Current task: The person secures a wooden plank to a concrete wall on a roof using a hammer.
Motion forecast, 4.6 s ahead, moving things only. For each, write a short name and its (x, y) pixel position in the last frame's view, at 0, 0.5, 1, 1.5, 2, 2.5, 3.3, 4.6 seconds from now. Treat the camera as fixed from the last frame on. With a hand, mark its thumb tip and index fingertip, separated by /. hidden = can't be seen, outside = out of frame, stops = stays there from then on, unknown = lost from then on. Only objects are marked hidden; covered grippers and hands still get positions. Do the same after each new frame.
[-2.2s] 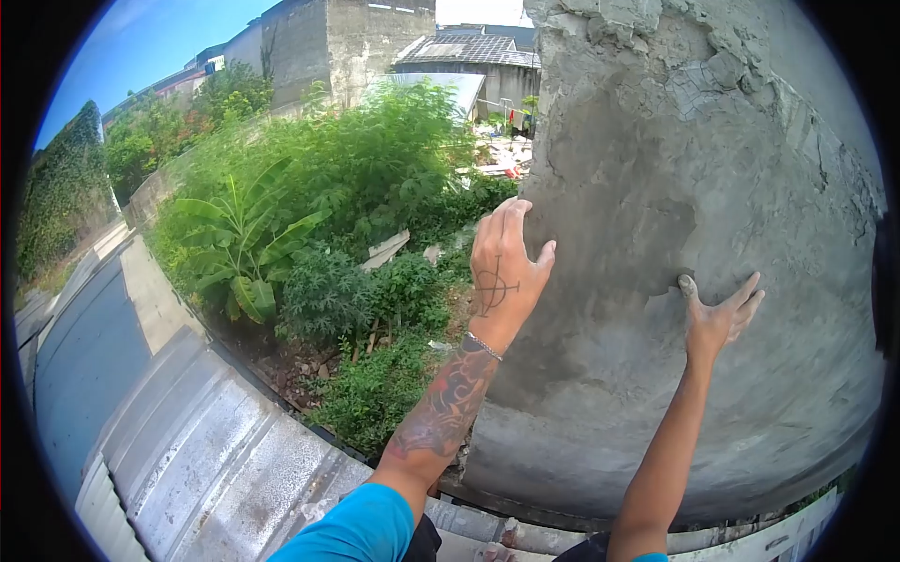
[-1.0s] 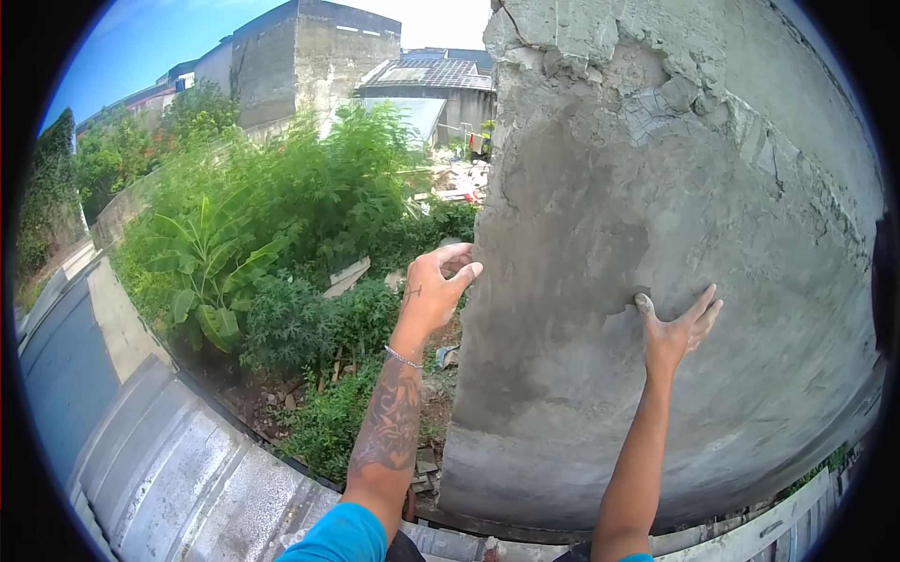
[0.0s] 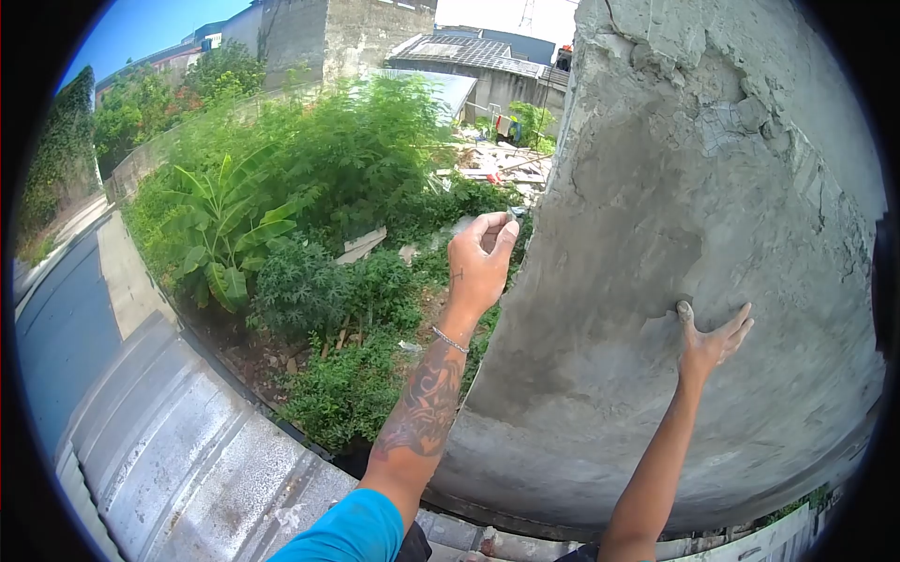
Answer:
small gray mortar chip: hidden hidden hidden (534, 207) (479, 179) hidden hidden hidden
left hand: (514, 226)/(508, 219) (481, 204)/(422, 174) (539, 224)/(530, 210) (537, 216)/(531, 211) (486, 196)/(465, 184) (539, 222)/(532, 214) (449, 198)/(442, 191) (450, 204)/(443, 202)

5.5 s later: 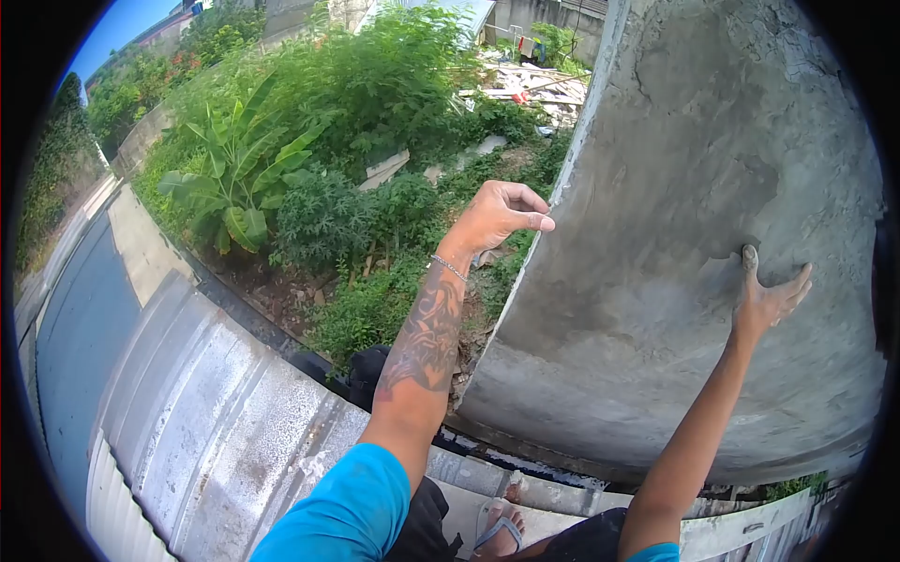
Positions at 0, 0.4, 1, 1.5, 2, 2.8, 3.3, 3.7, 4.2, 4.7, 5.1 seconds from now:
long whitish wooden plank with nails: hidden hidden (459, 392) (459, 392) (457, 392) (478, 431) (475, 435) (507, 427) (506, 432) (509, 435) (524, 429)
claw hammer: hidden hidden hidden (423, 396) (410, 400) (447, 430) (461, 439) stops
left hand: (549, 224)/(543, 213) (545, 219)/(542, 210) (545, 179)/(540, 174) (526, 231)/(510, 193) (348, 448)/(342, 437) (321, 531)/(314, 525) (321, 529)/(313, 522) (324, 538)/(316, 533) (325, 561)/(317, 555) outside outside

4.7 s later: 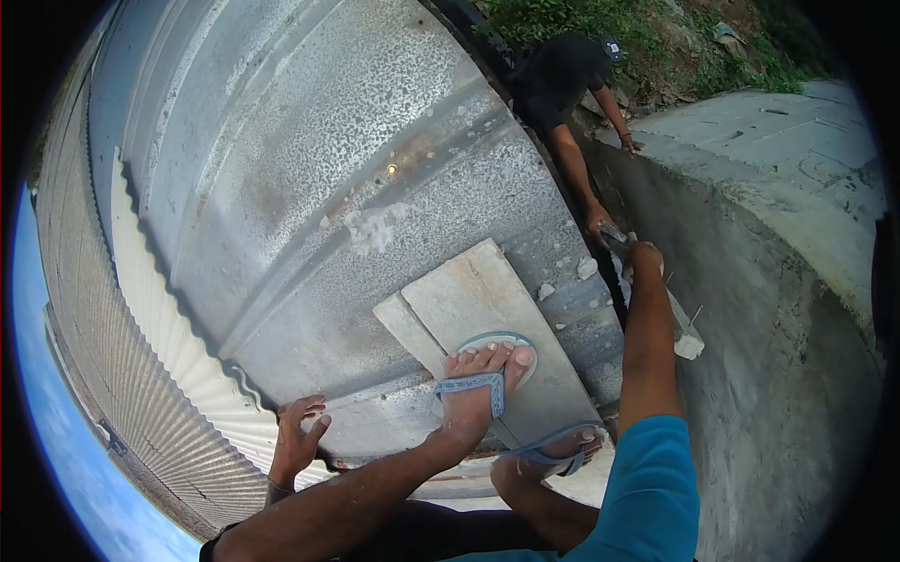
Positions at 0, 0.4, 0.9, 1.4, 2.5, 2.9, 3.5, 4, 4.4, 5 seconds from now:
long whitish wooden plank with nails: (669, 306) (689, 322) (638, 242) (685, 295) outside (716, 512) hidden hidden hidden hidden
claw hammer: (617, 242) (625, 248) (629, 247) (674, 297) outside outside outside hidden hidden hidden
left hand: (328, 421)/(321, 401) (332, 421)/(325, 400) (341, 411)/(333, 387) (372, 401)/(364, 370) outside/(655, 531) outside/(555, 520) unknown
right hand: (631, 280)/(633, 235) (637, 283)/(639, 242) (641, 277)/(647, 249) (681, 326)/(698, 300) outside outside unknown

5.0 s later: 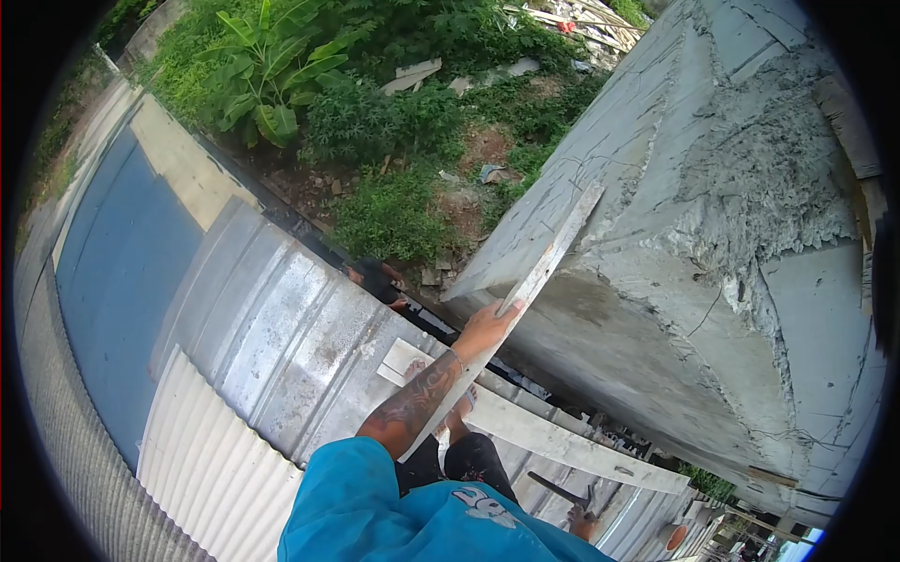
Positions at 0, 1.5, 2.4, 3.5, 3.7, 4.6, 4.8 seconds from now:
long whitish wooden plank with nails: (506, 316) (540, 315) (538, 326) (519, 359) (525, 356) (535, 344) (545, 345)
claw hammer: (565, 493) (555, 492) (557, 494) (552, 482) (550, 483) (605, 469) (632, 486)
left hand: (519, 303)/(503, 304) (555, 307)/(542, 301) (566, 306)/(551, 294) (582, 313)/(558, 312) (585, 312)/(559, 310) (578, 307)/(553, 320) (587, 313)/(559, 324)
right hand: (577, 504)/(575, 511) (568, 504)/(568, 511) (563, 498)/(569, 506) (560, 489)/(564, 495) (554, 493)/(559, 501) (625, 486)/(620, 477) (674, 493)/(666, 485)

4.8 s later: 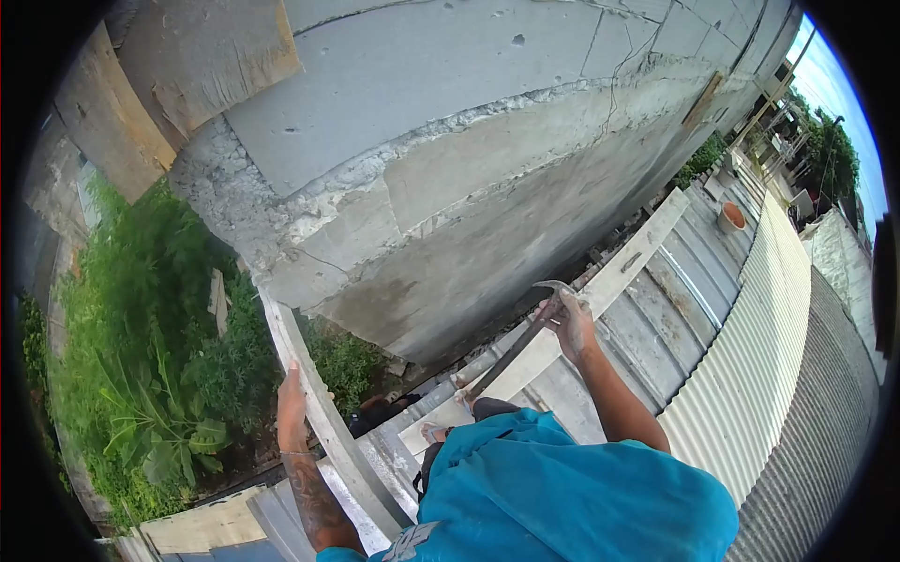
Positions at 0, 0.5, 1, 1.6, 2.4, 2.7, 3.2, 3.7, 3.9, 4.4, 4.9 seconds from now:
long whitish wooden plank with nails: (312, 393) (312, 395) (316, 381) (300, 376) (303, 379) (306, 386) (317, 393) (321, 393) stops
claw hammer: (520, 341) (524, 353) (469, 248) (308, 105) (303, 118) (288, 230) (227, 313) (203, 312) (174, 357) (156, 351) (204, 308)
left hand: (292, 362)/(313, 371) (293, 358)/(314, 368) (298, 360)/(284, 354) (308, 382)/(280, 356) stops
right hand: (564, 291)/(551, 297) (534, 307)/(527, 318) (460, 257)/(463, 248) (313, 124)/(312, 105) (305, 134)/(306, 120) (285, 242)/(297, 236) (235, 308)/(227, 296) (199, 301)/(195, 283) (171, 343)/(169, 333) (166, 335)/(162, 324) (206, 290)/(203, 278)

